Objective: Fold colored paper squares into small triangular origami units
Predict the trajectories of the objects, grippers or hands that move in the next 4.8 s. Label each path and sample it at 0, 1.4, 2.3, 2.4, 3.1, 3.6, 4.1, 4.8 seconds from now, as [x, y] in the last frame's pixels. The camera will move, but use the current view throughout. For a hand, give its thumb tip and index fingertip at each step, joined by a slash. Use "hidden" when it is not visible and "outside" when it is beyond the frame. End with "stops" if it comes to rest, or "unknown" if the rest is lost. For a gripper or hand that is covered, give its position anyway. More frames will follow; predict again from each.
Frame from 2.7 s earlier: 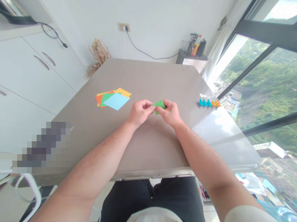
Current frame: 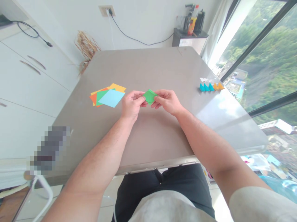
left hand: [147, 98]/[144, 95] [146, 96]/[143, 94] [149, 98]/[145, 95] [149, 97]/[145, 94] [150, 96]/[148, 97] [151, 97]/[149, 99] [149, 96]/[148, 99] [148, 96]/[147, 96]

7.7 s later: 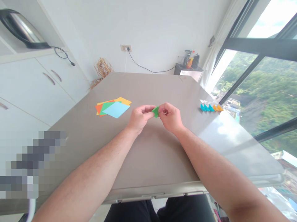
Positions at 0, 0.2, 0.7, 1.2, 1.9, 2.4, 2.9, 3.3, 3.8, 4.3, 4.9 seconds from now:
left hand: [157, 113]/[155, 107] [156, 112]/[155, 106] [154, 108]/[157, 110] [156, 115]/[156, 119] [158, 112]/[152, 111] [158, 111]/[153, 110] [156, 111]/[152, 108] [156, 110]/[153, 110] [155, 110]/[153, 111] [153, 110]/[152, 110] [149, 107]/[147, 107]
right hand: [161, 113]/[158, 112] [159, 112]/[156, 112] [158, 112]/[161, 115] [159, 119]/[161, 121] [155, 111]/[157, 113] [156, 110]/[159, 112] [156, 112]/[159, 111] [156, 112]/[158, 111] [154, 112]/[156, 111] [153, 114]/[157, 117] [153, 116]/[154, 118]

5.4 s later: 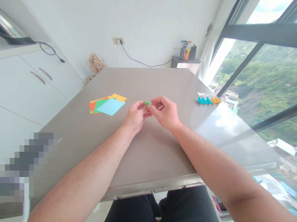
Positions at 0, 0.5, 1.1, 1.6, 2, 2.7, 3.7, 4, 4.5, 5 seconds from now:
green folded origami paper: [147, 104] [148, 103] [147, 104] [152, 105] [148, 107] [150, 105] stops
left hand: [153, 106]/[148, 106] [153, 106]/[149, 107] [154, 106]/[149, 108] [155, 107]/[152, 108] [149, 103]/[146, 101] [154, 108]/[152, 97] [152, 108]/[153, 103] [152, 108]/[152, 104] [151, 107]/[150, 103] [151, 107]/[149, 105]
right hand: [150, 106]/[151, 104] [150, 106]/[150, 108] [152, 105]/[150, 109] [156, 102]/[156, 107] [151, 108]/[153, 112] [153, 106]/[154, 104] [154, 108]/[158, 105] [154, 108]/[155, 106] [156, 108]/[152, 106] [154, 108]/[152, 106]

